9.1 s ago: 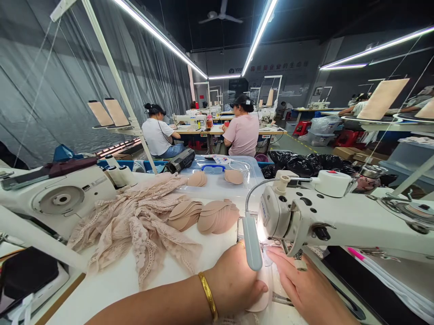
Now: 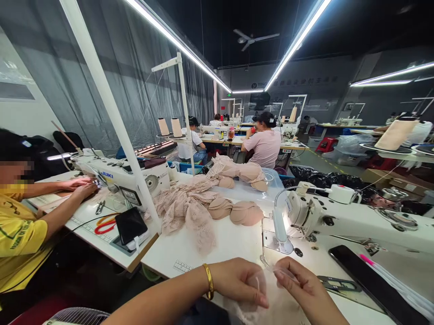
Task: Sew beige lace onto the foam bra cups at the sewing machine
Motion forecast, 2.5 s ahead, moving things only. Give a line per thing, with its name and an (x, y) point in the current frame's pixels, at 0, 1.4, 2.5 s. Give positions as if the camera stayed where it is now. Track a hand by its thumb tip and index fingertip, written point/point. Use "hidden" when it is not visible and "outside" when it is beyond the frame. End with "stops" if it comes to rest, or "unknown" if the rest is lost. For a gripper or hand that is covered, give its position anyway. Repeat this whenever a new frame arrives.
sheer beige lace piece: (270, 298) (264, 282) (263, 244)
left hand: (275, 314)/(260, 292) (261, 272)/(266, 246) (265, 254)/(265, 256)
right hand: (274, 268)/(278, 283) (271, 263)/(267, 271) (294, 261)/(278, 255)

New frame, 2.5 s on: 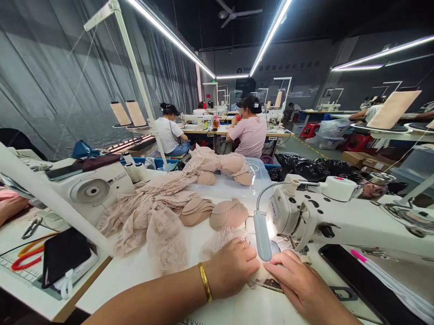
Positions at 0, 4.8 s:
sheer beige lace piece: (244, 257) (277, 315)
left hand: (248, 268)/(247, 272) outside
right hand: (281, 274)/(263, 269) (273, 312)/(267, 308)

